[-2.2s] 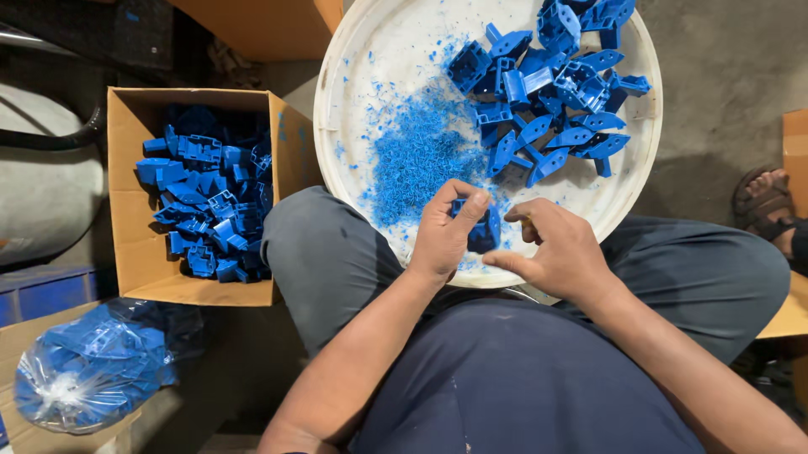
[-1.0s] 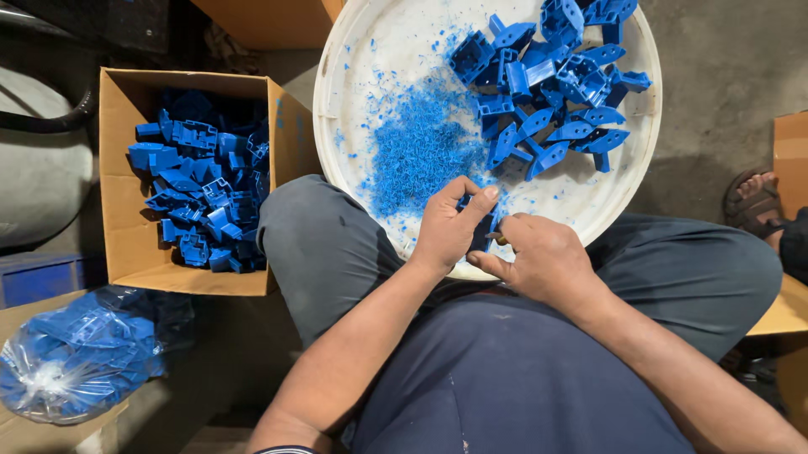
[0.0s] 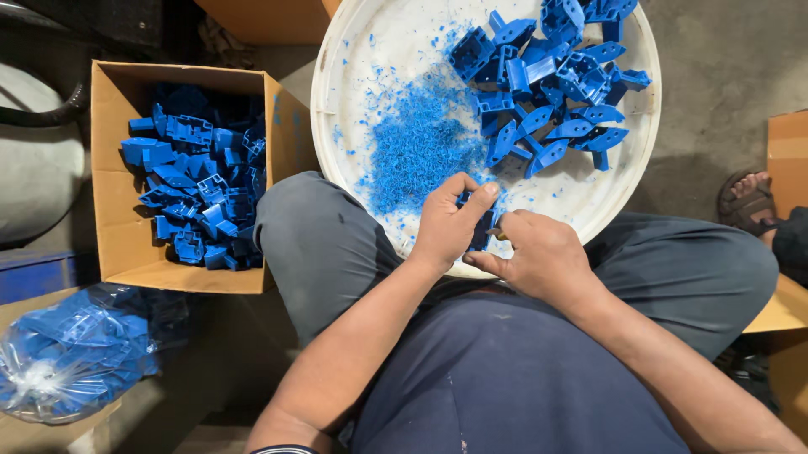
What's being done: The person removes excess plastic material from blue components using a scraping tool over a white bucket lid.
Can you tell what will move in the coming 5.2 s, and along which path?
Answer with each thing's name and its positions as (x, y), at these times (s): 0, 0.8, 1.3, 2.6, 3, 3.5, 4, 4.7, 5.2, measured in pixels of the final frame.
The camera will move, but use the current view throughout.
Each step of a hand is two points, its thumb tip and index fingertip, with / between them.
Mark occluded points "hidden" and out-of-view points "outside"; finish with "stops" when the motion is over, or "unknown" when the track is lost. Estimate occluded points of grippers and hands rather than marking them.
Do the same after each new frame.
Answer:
blue plastic housing component: (481, 223) (480, 220) (474, 219) (482, 233) (470, 207) stops
yellow utility knife: (499, 232) (499, 228) (499, 237) (515, 206) (508, 213) (500, 218) (498, 228) (506, 212) (504, 213)
left hand: (494, 190)/(482, 207) (489, 187)/(479, 205) (481, 181)/(477, 199) (487, 192)/(483, 212) (470, 177)/(461, 187) (465, 184)/(458, 187) (469, 185)/(461, 188) (472, 176)/(460, 189) (473, 177)/(461, 190)
right hand: (469, 262)/(503, 237) (469, 259)/(507, 236) (469, 253)/(507, 244) (501, 206)/(505, 213) (485, 231)/(495, 217) (469, 232)/(497, 230) (472, 229)/(496, 239) (472, 240)/(503, 216) (471, 241)/(503, 217)

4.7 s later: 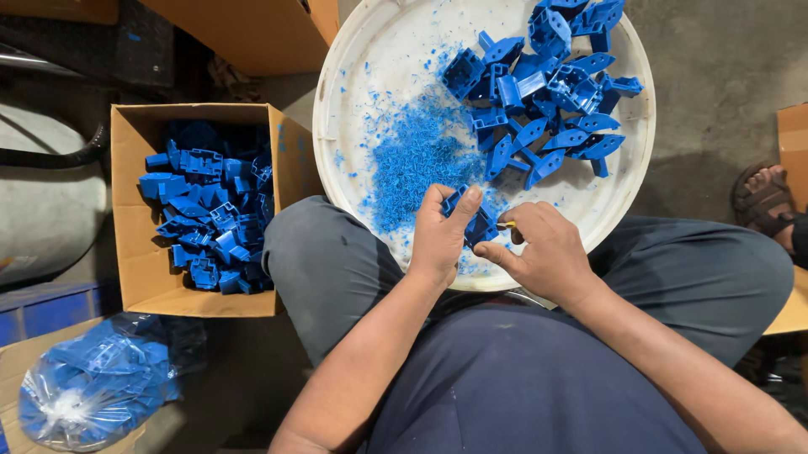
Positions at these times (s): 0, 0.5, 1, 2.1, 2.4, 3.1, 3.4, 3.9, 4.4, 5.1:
blue plastic housing component: (476, 218) (476, 219) (480, 223) (474, 226) (479, 238) (479, 230) stops
yellow utility knife: (508, 224) (506, 225) (505, 228) (520, 234) (518, 242) (516, 236) (511, 238) (512, 251) (512, 246) (535, 245)
left hand: (472, 191)/(462, 203) (473, 191)/(462, 205) (484, 195)/(464, 212) (485, 199)/(463, 213) (497, 210)/(477, 221) (486, 197)/(470, 211) (491, 202)/(476, 213) (494, 205)/(477, 215) (495, 206)/(482, 214) (487, 204)/(478, 211)
right hand: (476, 254)/(505, 228) (474, 255)/(506, 229) (477, 253)/(504, 228) (493, 248)/(500, 226) (502, 251)/(494, 245) (486, 265)/(508, 234) (480, 265)/(508, 239) (480, 268)/(518, 256) (479, 271)/(516, 248) (503, 258)/(512, 238)

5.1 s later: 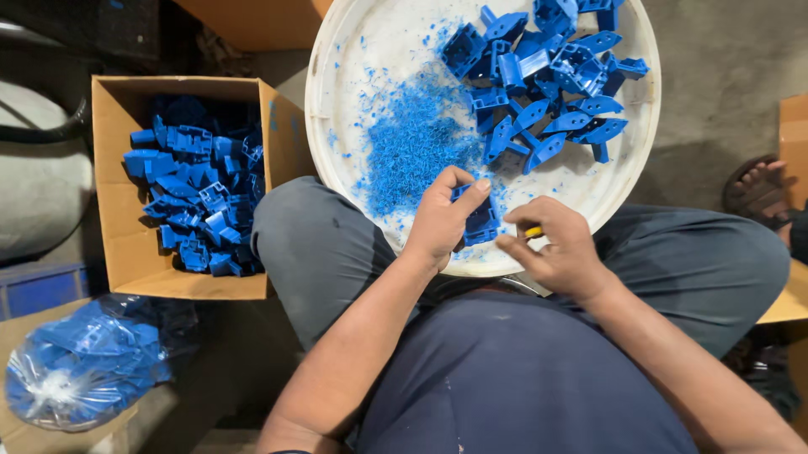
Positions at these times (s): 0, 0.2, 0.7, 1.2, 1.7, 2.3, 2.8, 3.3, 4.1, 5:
blue plastic housing component: (478, 217) (481, 218) (482, 215) (484, 216) (482, 218) (484, 215) (481, 217) (481, 226) (483, 233) (483, 235)
yellow utility knife: (532, 231) (534, 229) (520, 227) (534, 220) (515, 232) (537, 215) (530, 220) (524, 220) (515, 225) (507, 232)
left hand: (484, 188)/(475, 196) (489, 187)/(476, 194) (479, 186)/(464, 192) (481, 185)/(470, 198) (479, 189)/(463, 193) (478, 185)/(469, 196) (477, 191)/(476, 199) (483, 195)/(484, 203) (489, 201)/(481, 209) (488, 205)/(480, 212)
right hand: (499, 243)/(508, 223) (512, 233)/(507, 217) (500, 227)/(505, 219) (517, 225)/(508, 216) (507, 232)/(506, 224) (520, 226)/(511, 215) (504, 237)/(510, 218) (499, 241)/(506, 208) (481, 272)/(507, 223) (478, 273)/(512, 238)

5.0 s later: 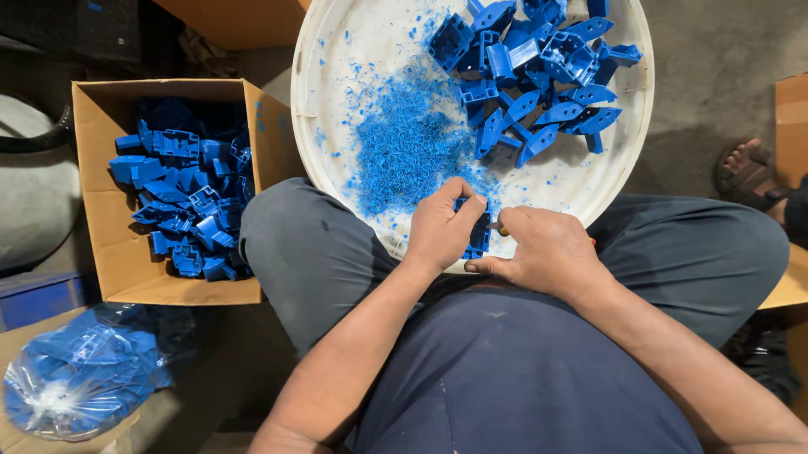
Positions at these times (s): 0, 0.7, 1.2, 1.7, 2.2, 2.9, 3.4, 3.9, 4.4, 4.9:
blue plastic housing component: (477, 231) (476, 227) (474, 227) (473, 224) (478, 226) (478, 228) (476, 225) (473, 218) (466, 197) (430, 200)
yellow utility knife: (501, 227) (498, 227) (496, 231) (496, 242) (504, 214) (503, 218) (501, 232) (512, 208) (509, 220) (484, 225)
left hand: (482, 200)/(474, 208) (478, 195)/(472, 204) (478, 194)/(472, 203) (474, 191)/(468, 201) (483, 199)/(477, 205) (485, 203)/(478, 206) (481, 198)/(475, 204) (477, 188)/(470, 194) (444, 172)/(457, 183) (412, 176)/(409, 184)
right hand: (474, 270)/(506, 233) (473, 265)/(505, 235) (472, 266)/(505, 239) (471, 261)/(507, 253) (475, 266)/(500, 217) (473, 266)/(508, 227) (470, 259)/(503, 236) (483, 229)/(496, 205) (486, 199)/(487, 197) (493, 246)/(472, 214)

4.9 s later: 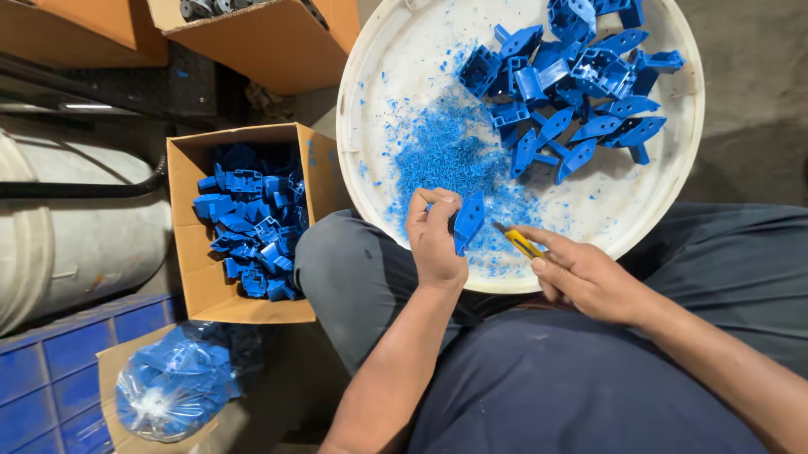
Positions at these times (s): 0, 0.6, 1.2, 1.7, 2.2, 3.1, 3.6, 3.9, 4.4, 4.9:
blue plastic housing component: (467, 222) (473, 238) (474, 233) (473, 227) (476, 226) (487, 213) (478, 227) stops
yellow utility knife: (524, 245) (502, 257) (503, 245) (505, 235) (510, 248) (525, 225) (514, 247) (509, 250) (509, 256) (517, 255)
left hand: (448, 200)/(446, 208) (455, 215)/(453, 222) (454, 211)/(452, 221) (454, 205)/(454, 214) (459, 203)/(455, 212) (474, 200)/(470, 187) (466, 207)/(461, 213) stops
right hand: (534, 266)/(511, 233) (513, 272)/(493, 244) (523, 265)/(501, 236) (524, 260)/(512, 234) (528, 267)/(513, 239) (530, 248)/(521, 211) (530, 267)/(512, 234) (529, 271)/(506, 237) (524, 276)/(506, 245) (527, 274)/(514, 247)

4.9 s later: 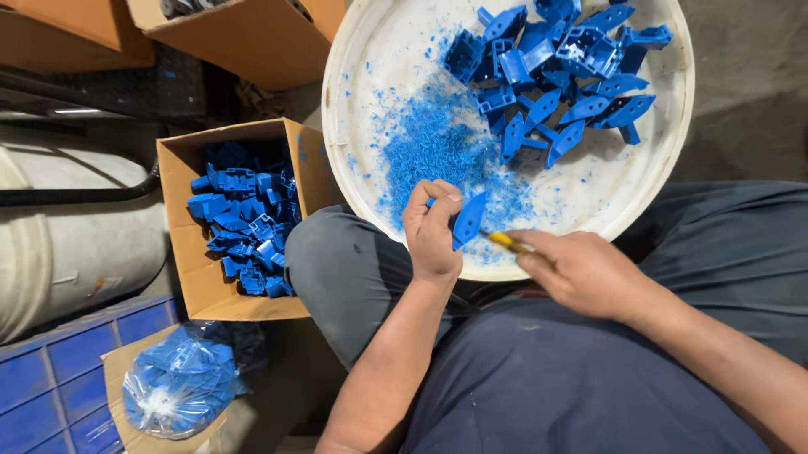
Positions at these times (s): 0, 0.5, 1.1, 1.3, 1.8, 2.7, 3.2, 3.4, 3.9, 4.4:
blue plastic housing component: (467, 221) (479, 222) (494, 224) (479, 224) (497, 243) (496, 243) (492, 236) (492, 237) (489, 229) (492, 236)
yellow utility knife: (506, 242) (517, 224) (522, 210) (540, 213) (523, 254) (519, 253) (513, 245) (515, 241) (514, 228) (532, 245)
left hand: (455, 198)/(450, 205) (505, 197)/(493, 208) (501, 244)/(491, 200) (503, 258)/(487, 201) (516, 282)/(513, 224) (519, 279)/(514, 226) (524, 266)/(509, 222) (529, 260)/(506, 219) (532, 245)/(501, 212) (527, 262)/(505, 217)
right hand: (517, 261)/(504, 234) (537, 247)/(522, 222) (524, 233)/(521, 220) (545, 238)/(531, 209) (541, 262)/(538, 243) (534, 260)/(533, 240) (530, 255)/(528, 237) (533, 250)/(527, 230) (530, 241)/(524, 229) (544, 251)/(540, 243)

